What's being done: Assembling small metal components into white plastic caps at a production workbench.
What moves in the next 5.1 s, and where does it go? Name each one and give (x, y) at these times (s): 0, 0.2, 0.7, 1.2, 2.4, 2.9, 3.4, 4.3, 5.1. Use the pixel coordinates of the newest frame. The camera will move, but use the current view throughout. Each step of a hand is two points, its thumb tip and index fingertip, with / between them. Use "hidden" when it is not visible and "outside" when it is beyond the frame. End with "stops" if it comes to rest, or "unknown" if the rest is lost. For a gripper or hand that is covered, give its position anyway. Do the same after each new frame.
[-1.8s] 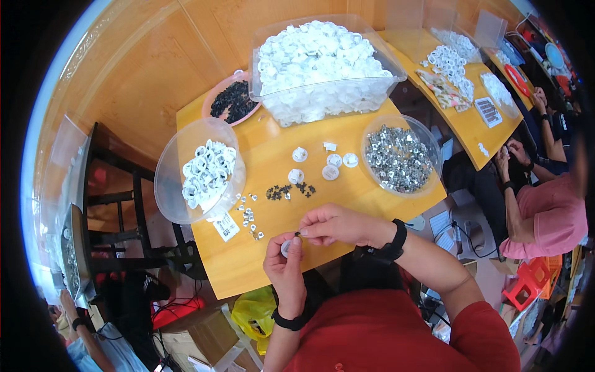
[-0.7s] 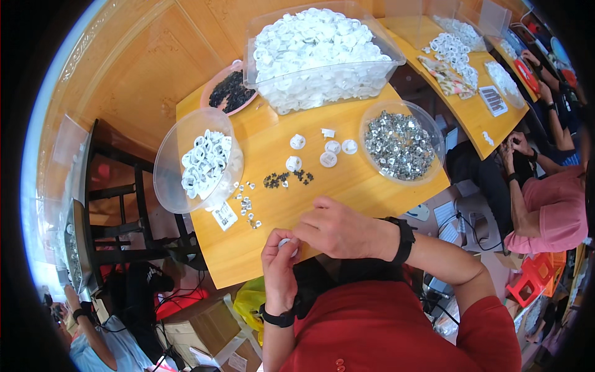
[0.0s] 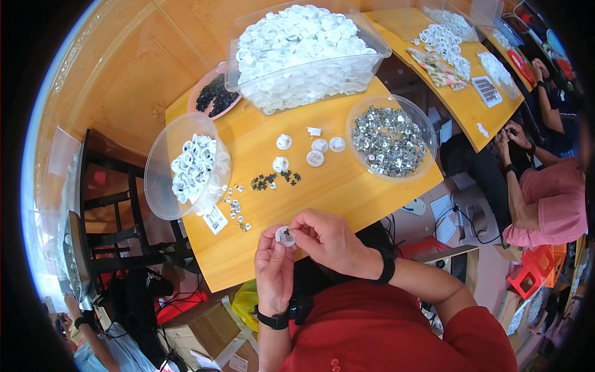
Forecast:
left hand: (278, 244)/(282, 222) (275, 245)/(282, 226) (276, 245)/(276, 230) (292, 247)/(281, 235) (274, 241)/(274, 227) (277, 241)/(275, 228) (282, 244)/(277, 231) (279, 241)/(279, 226) (274, 239)/(274, 234)
right hand: (294, 233)/(298, 230) (292, 236)/(296, 231) (289, 242)/(292, 237) (295, 237)/(296, 235) (290, 233)/(292, 230) (290, 235)/(290, 230) (291, 239)/(296, 236) (288, 232)/(290, 227) (284, 236)/(286, 232)

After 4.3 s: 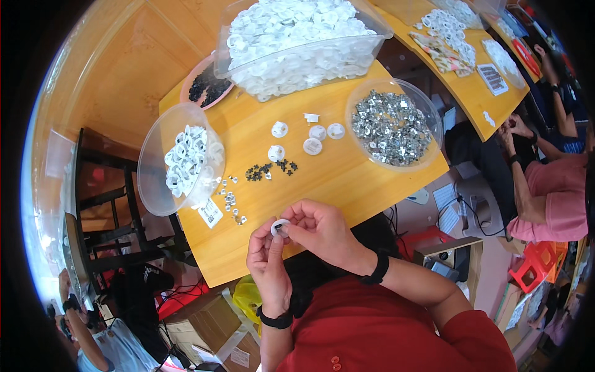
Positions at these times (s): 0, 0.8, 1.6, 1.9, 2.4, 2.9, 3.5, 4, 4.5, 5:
white plastic cap: (280, 228) (276, 231) (281, 231) (282, 232) (287, 229) (293, 227) (285, 227) stops
small black component: (278, 227) (274, 234) hidden hidden hidden (291, 227) (284, 226) (285, 228) hidden hidden
left hand: (275, 236)/(274, 219) (269, 234)/(269, 229) (277, 232)/(275, 227) (277, 232)/(276, 229) (281, 232)/(282, 224) (289, 236)/(283, 218) (280, 235)/(276, 218) (287, 237)/(279, 222) stops

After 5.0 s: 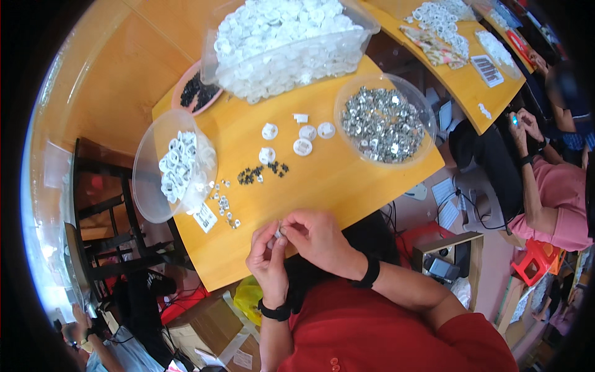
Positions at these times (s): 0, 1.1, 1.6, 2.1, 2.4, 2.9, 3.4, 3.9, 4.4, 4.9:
white plastic cap: (302, 147) (290, 190) (264, 241) (243, 261) (245, 259) (251, 254) (259, 246) stops
small silver metal clip: (237, 223) (237, 223) (237, 223) (237, 223) (239, 223) (239, 238) (248, 236) (249, 235) (252, 244) (254, 244)
left hand: (283, 238)/(276, 223) (262, 228)/(264, 211) (259, 247)/(260, 232) (230, 265)/(234, 250) (233, 263)/(239, 247) (242, 253)/(244, 242) (253, 242)/(253, 240) (242, 244)/(244, 231) (242, 246)/(250, 228) (245, 244)/(253, 229)
right hand: (286, 228)/(289, 227) (296, 180)/(293, 178) (263, 232)/(260, 230) (244, 223)/(241, 217) (247, 220)/(246, 219) (247, 234)/(247, 233) (256, 237)/(259, 233) (262, 235)/(264, 231) (270, 249)/(267, 243) (271, 248)/(266, 243)

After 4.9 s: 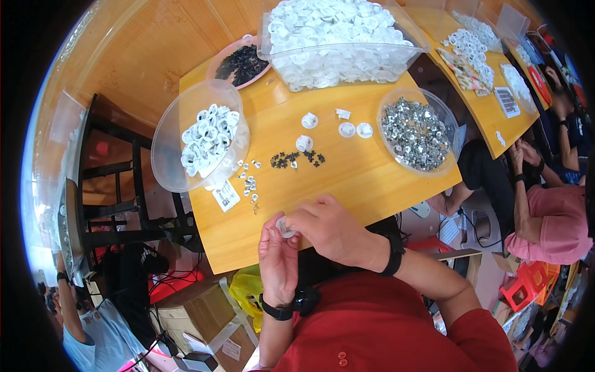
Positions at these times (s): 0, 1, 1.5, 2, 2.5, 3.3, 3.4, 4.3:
left hand: (270, 227)/(279, 213) (280, 229)/(279, 214) (277, 228)/(279, 213) (281, 230)/(282, 216) (281, 228)/(278, 215) (280, 234)/(283, 217) (277, 235)/(279, 219) (271, 232)/(269, 217)
right hand: (299, 234)/(295, 228) (296, 220)/(298, 219) (296, 228)/(295, 222) (298, 226)/(298, 221) (297, 233)/(296, 229) (299, 219)/(295, 219) (292, 220)/(291, 222) (289, 152)/(293, 155)

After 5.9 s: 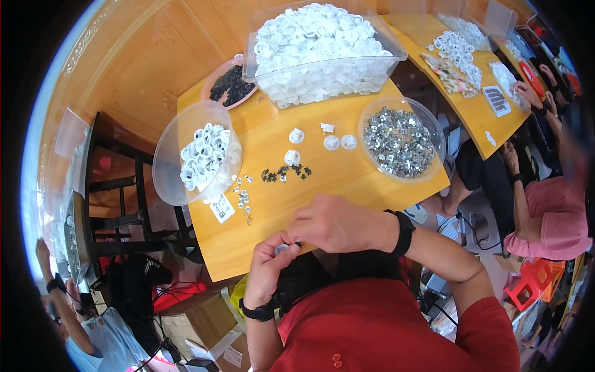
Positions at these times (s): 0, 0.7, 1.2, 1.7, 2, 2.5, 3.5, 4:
white plastic cap: (283, 249) (281, 255) (289, 232) (292, 239) (286, 231) (287, 236) (283, 229) (285, 228)
small black component: hidden hidden (299, 232) (292, 225) (289, 230) (292, 226) (286, 225) (287, 228)
left hand: (297, 244)/(298, 244) (295, 256)/(301, 251) (288, 225)/(298, 213) (281, 233)/(289, 218) (277, 229)/(282, 214) (276, 236)/(283, 216) (267, 236)/(277, 220) (275, 235)/(281, 218)
right hand: (302, 239)/(301, 234) (303, 256)/(304, 250) (306, 236)/(307, 233) (299, 225)/(301, 223) (296, 233)/(299, 230) (300, 229)/(301, 226) (294, 228)/(297, 226) (293, 232)/(299, 229)

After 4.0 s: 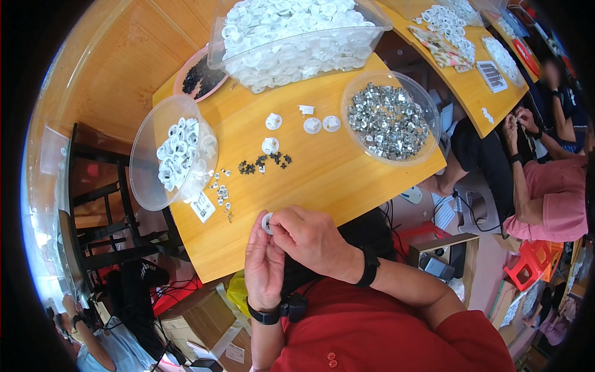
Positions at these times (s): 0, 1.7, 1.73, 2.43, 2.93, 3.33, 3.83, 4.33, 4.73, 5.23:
left hand: (258, 232)/(264, 212) (266, 228)/(266, 211) (266, 228)/(266, 211) (260, 230)/(266, 220) (264, 230)/(267, 221) (264, 232)/(270, 222) (266, 229)/(271, 220) (269, 229)/(266, 210) (274, 230)/(267, 211) (278, 230)/(272, 212)
right hand: (276, 228)/(281, 225) (276, 217)/(273, 210) (276, 216)/(273, 210) (271, 225)/(274, 220) (270, 226)/(273, 219) (272, 227)/(275, 220) (275, 225)/(278, 217) (285, 218)/(290, 215) stops

